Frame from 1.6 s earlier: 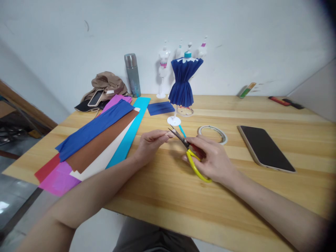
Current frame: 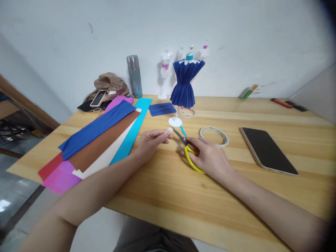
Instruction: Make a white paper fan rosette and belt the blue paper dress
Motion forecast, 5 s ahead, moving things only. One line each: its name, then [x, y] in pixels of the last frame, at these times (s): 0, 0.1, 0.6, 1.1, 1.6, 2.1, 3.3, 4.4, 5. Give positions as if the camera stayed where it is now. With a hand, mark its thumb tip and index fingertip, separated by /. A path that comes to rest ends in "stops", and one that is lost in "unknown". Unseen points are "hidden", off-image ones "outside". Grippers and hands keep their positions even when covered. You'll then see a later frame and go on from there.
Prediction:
scissors with yellow and red handles: [189, 148] [187, 152] [190, 164] [190, 164] [190, 164] [190, 164] [184, 125] [191, 134] [191, 133]
small folded cream-white paper: [169, 132] [169, 133] [170, 140] [171, 148] [171, 149] [170, 150] [165, 127] [165, 130] [166, 130]
left hand: [171, 132]/[172, 138] [172, 132]/[173, 139] [173, 138]/[176, 144] [175, 146]/[172, 154] [176, 146]/[173, 156] [174, 147]/[173, 155] [165, 128]/[168, 131] stops
right hand: [184, 149]/[184, 140] [187, 152]/[183, 142] [194, 157]/[183, 152] [167, 153]/[162, 146] [170, 147]/[168, 149] [168, 147]/[168, 148] [183, 133]/[175, 118] [183, 138]/[183, 133] [181, 137]/[185, 134]

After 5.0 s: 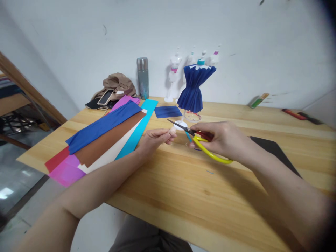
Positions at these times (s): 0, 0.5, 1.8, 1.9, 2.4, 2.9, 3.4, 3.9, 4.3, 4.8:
scissors with yellow and red handles: [197, 137] hidden [184, 158] [184, 158] [184, 158] [184, 158] [182, 154] [190, 135] [198, 141] [218, 133]
small folded cream-white paper: [172, 132] [175, 135] [171, 143] [173, 133] [167, 135] [169, 134] [163, 132] [168, 133] [170, 133] [184, 122]
left hand: [174, 132]/[175, 135] [176, 135]/[176, 141] [180, 147]/[180, 144] [179, 141]/[177, 132] [177, 139]/[176, 139] [175, 138]/[172, 143] [168, 133]/[167, 136] [170, 136]/[171, 142] [170, 138]/[170, 143] [187, 131]/[185, 135]

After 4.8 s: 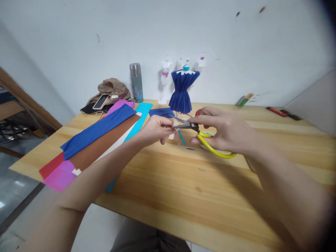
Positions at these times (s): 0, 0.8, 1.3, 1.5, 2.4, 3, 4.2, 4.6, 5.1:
scissors with yellow and red handles: [203, 132] [204, 131] [203, 131] [203, 130] [203, 131] [203, 131] [175, 155] [173, 155] [172, 157]
left hand: [178, 132]/[176, 136] [176, 129]/[173, 134] [177, 130]/[175, 133] [177, 129]/[177, 133] [177, 130]/[174, 134] [176, 132]/[177, 134] [167, 125]/[168, 129] [163, 125]/[162, 130] [161, 126]/[163, 129]
right hand: [190, 137]/[185, 125] [193, 133]/[187, 123] [193, 131]/[187, 122] [194, 130]/[187, 123] [192, 133]/[187, 124] [195, 130]/[188, 121] [172, 160]/[174, 156] [170, 161]/[172, 155] [172, 163]/[171, 158]

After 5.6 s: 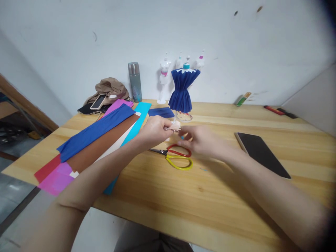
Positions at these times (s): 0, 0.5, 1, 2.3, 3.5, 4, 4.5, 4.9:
small folded cream-white paper: [175, 126] [177, 132] [179, 131] [183, 128] [184, 127] [185, 124] [183, 123] [179, 129]
left hand: [171, 130]/[167, 137] [174, 135]/[166, 142] [176, 132]/[170, 141] [176, 128]/[174, 130] [177, 128]/[177, 128] [176, 123]/[177, 125] [179, 128]/[181, 112] [182, 121]/[181, 122]
right hand: [177, 143]/[174, 137] [176, 136]/[170, 133] [177, 134]/[174, 129] [182, 128]/[178, 129] [182, 127]/[182, 131] [183, 126]/[184, 126] [189, 124]/[188, 129] [187, 130]/[183, 134]

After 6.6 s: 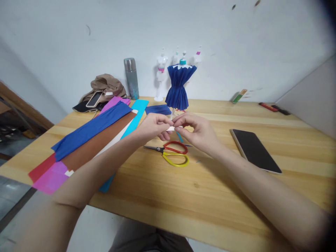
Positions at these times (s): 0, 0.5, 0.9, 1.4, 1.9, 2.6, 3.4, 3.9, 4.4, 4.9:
left hand: [170, 128]/[175, 128] [167, 129]/[173, 130] [166, 130]/[174, 130] [165, 131]/[174, 130] [167, 131]/[175, 131] [172, 127]/[174, 133] [174, 129]/[170, 130] [175, 130]/[166, 135] [176, 132]/[171, 124] [175, 125]/[171, 124]
right hand: [175, 127]/[175, 129] [174, 129]/[176, 133] [174, 126]/[175, 126] [178, 121]/[181, 128] [169, 130]/[173, 131] [170, 129]/[174, 128] [171, 127]/[171, 128] [170, 133]/[170, 132] [174, 128]/[177, 129] [173, 127]/[174, 123]

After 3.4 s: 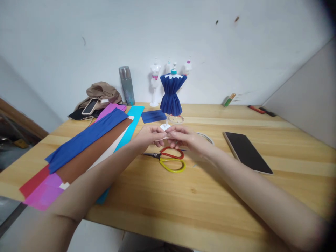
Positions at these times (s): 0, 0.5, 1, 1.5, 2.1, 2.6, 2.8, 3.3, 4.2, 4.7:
small folded cream-white paper: [164, 138] [166, 139] [168, 131] [168, 129] [169, 129] [172, 129] [172, 125] [155, 108] [172, 115] [174, 118]
white tape roll: [202, 141] [202, 141] [202, 141] [202, 141] [202, 141] [202, 141] [200, 140] [190, 141] [177, 129] [175, 134]
left hand: [170, 134]/[166, 136] [170, 136]/[162, 141] [171, 138]/[167, 130] [170, 131]/[166, 130] [168, 130]/[171, 129] [166, 131]/[163, 138] [171, 128]/[167, 135] [160, 111]/[157, 119] [172, 116]/[167, 126] [168, 120]/[169, 129]
right hand: [167, 133]/[166, 134] [166, 139]/[165, 138] [169, 133]/[172, 135] [168, 133]/[169, 129] [171, 132]/[171, 134] [193, 138]/[198, 139] [198, 148]/[204, 146] [205, 139]/[199, 138] [177, 131]/[171, 128] [180, 133]/[178, 138]

